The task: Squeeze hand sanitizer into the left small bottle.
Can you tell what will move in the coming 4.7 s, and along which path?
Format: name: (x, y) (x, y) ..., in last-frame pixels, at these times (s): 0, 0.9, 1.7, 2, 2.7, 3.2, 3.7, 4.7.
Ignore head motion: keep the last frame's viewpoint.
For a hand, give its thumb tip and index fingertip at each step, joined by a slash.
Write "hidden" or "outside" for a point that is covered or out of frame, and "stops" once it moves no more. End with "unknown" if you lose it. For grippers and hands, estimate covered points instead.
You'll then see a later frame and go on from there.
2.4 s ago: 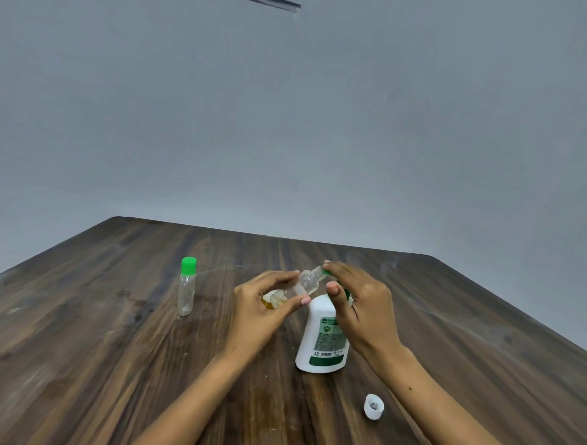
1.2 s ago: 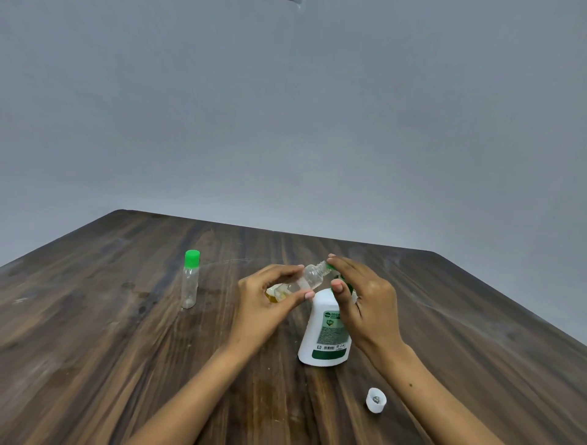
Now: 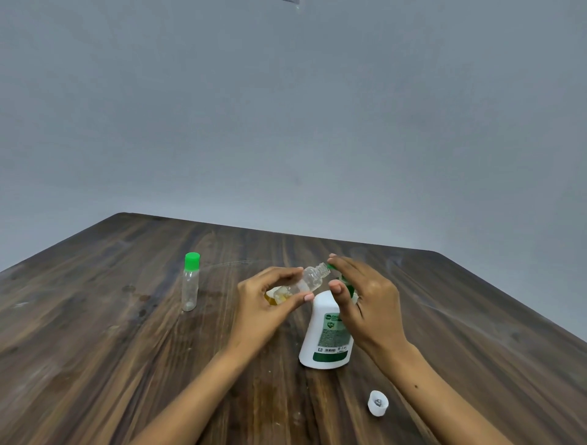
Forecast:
right hand: (334, 270)/(330, 258) (331, 270)/(327, 260) (325, 280)/(328, 260) (326, 279)/(332, 257) (328, 272)/(328, 259) stops

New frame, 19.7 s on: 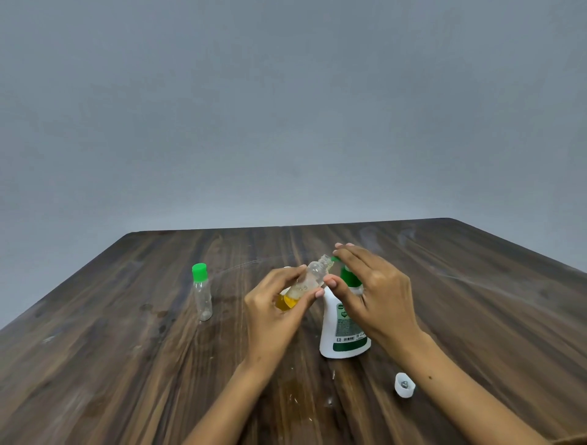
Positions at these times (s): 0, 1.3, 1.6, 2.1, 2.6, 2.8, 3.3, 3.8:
right hand: (326, 267)/(335, 251) (332, 252)/(338, 242) (332, 256)/(337, 245) (329, 260)/(334, 245) (330, 263)/(334, 248) (330, 261)/(334, 248) (331, 258)/(335, 247) (326, 264)/(333, 251)

